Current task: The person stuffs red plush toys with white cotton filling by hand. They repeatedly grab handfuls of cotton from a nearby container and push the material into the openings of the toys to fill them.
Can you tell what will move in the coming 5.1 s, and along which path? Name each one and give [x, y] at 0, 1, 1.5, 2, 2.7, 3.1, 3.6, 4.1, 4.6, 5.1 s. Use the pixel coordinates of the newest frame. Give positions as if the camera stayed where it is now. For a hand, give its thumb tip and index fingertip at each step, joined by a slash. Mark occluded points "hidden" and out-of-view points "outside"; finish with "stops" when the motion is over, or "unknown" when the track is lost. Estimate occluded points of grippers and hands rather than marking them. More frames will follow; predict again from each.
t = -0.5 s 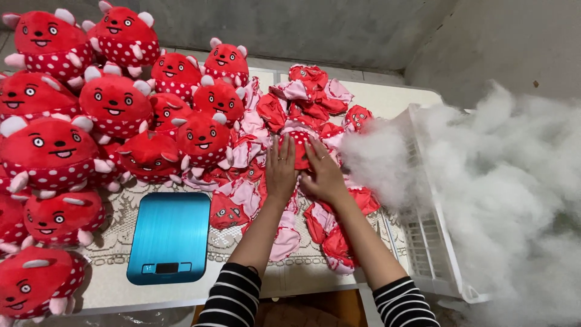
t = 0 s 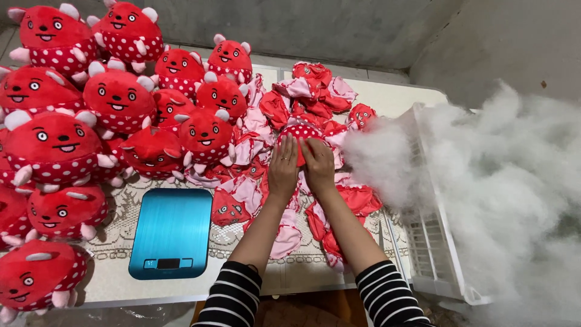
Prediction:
left hand: [299, 157]/[297, 139] [295, 153]/[292, 153] [298, 151]/[304, 145] [294, 152]/[297, 150] [291, 153]/[294, 149] [298, 156]/[297, 148] [291, 153]/[295, 147] [304, 158]/[300, 145] [290, 158]/[293, 148] [291, 157]/[292, 133]
right hand: [308, 151]/[298, 139] [303, 158]/[301, 147] [303, 155]/[306, 149] [306, 156]/[301, 147] [300, 158]/[297, 141] [308, 154]/[303, 147] [303, 159]/[298, 145] [306, 158]/[305, 154] [305, 157]/[303, 147] [305, 157]/[308, 137]

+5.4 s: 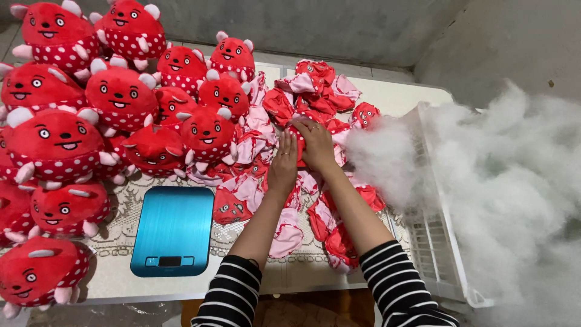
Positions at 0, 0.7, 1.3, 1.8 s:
right hand: [298, 144]/[290, 120] [306, 152]/[288, 127] [292, 130]/[286, 121] [301, 147]/[295, 119]

